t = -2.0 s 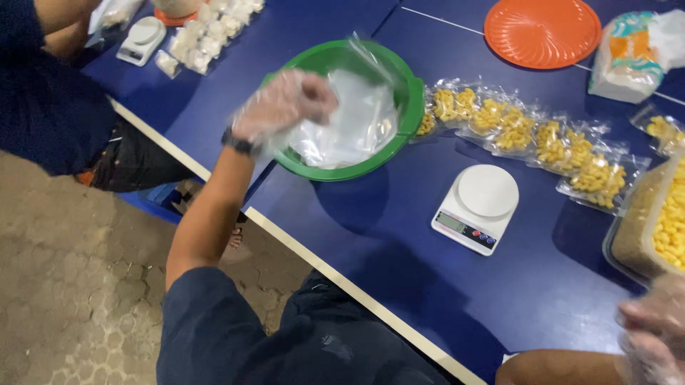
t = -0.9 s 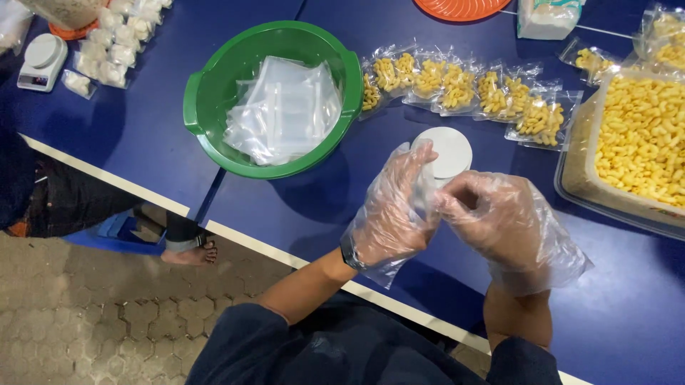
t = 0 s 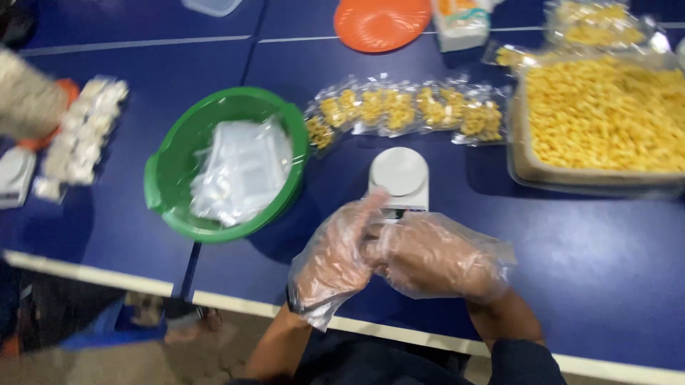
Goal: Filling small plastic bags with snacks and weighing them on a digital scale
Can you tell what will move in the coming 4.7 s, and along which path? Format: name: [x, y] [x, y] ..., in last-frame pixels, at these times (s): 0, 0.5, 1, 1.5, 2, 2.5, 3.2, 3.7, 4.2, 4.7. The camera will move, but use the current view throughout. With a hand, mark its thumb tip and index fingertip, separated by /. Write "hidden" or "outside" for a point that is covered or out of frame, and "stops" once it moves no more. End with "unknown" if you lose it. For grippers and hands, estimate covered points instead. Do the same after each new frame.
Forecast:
small clear plastic bag: [375, 235] [456, 243] [503, 188] [505, 171] [505, 174] [505, 172] stops
left hand: [386, 226]/[383, 177] [473, 250]/[476, 232] [521, 190]/[519, 171] [528, 175]/[518, 156] [524, 178]/[516, 158] [527, 176]/[518, 158] [527, 170]/[518, 152] stops
right hand: [383, 269]/[380, 263] [489, 206]/[480, 177] [578, 130]/[588, 107] [530, 138]/[532, 128] [532, 145]/[528, 132] [529, 132]/[525, 125] [538, 134]/[537, 133] [558, 135]/[553, 139] [554, 132]/[553, 128] [528, 142]/[529, 132]

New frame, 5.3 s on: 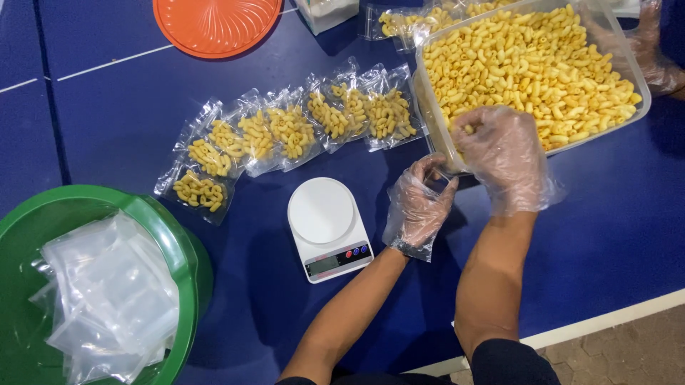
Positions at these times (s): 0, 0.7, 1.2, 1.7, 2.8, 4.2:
small clear plastic bag: [436, 182] [433, 183] [437, 189] [434, 186] [427, 201] [381, 276]
pinch of yellow macaroni snacks: hidden [486, 144] [454, 178] [469, 168] hidden hidden
left hand: [456, 181]/[442, 160] [452, 183]/[441, 160] [456, 186]/[444, 166] [452, 183]/[439, 162] [456, 200]/[445, 158] [387, 241]/[393, 203]
right hand: [452, 127]/[454, 121] [472, 146]/[471, 142] [452, 181]/[451, 187] [469, 176]/[450, 170] [434, 206]/[439, 192] [401, 332]/[389, 291]

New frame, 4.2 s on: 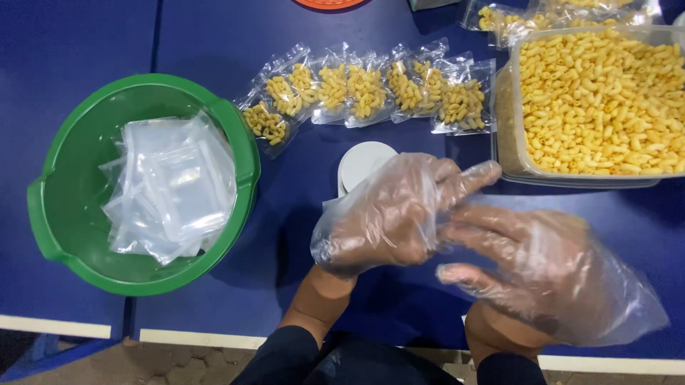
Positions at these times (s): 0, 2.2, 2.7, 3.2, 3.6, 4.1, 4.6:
small clear plastic bag: [439, 219] [486, 180] [497, 172] [497, 173] [496, 172] [495, 174] [490, 175]
left hand: [451, 193]/[473, 154] [513, 173]/[494, 154] [522, 173]/[500, 153] [520, 174]/[503, 151] [518, 172]/[498, 151] [517, 169]/[504, 151] [513, 174]/[499, 151]

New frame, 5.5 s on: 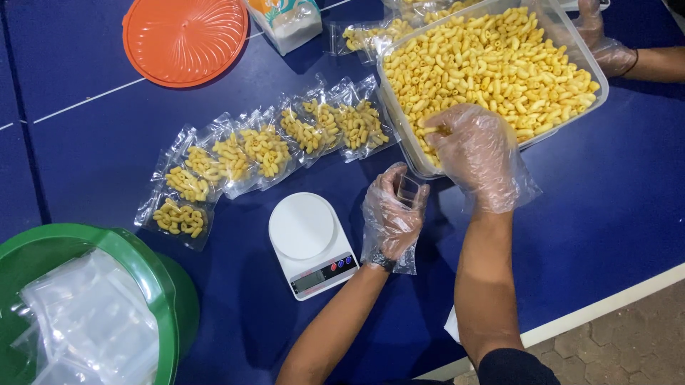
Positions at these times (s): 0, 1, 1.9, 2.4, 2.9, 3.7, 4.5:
left hand: [427, 186]/[404, 168] [425, 187]/[403, 169] [424, 200]/[404, 180] stops
right hand: [428, 137]/[427, 126] [411, 184]/[412, 179] [476, 177]/[477, 141] [488, 187]/[490, 150] [489, 187]/[492, 150] [481, 187]/[485, 147] [484, 189]/[487, 150]

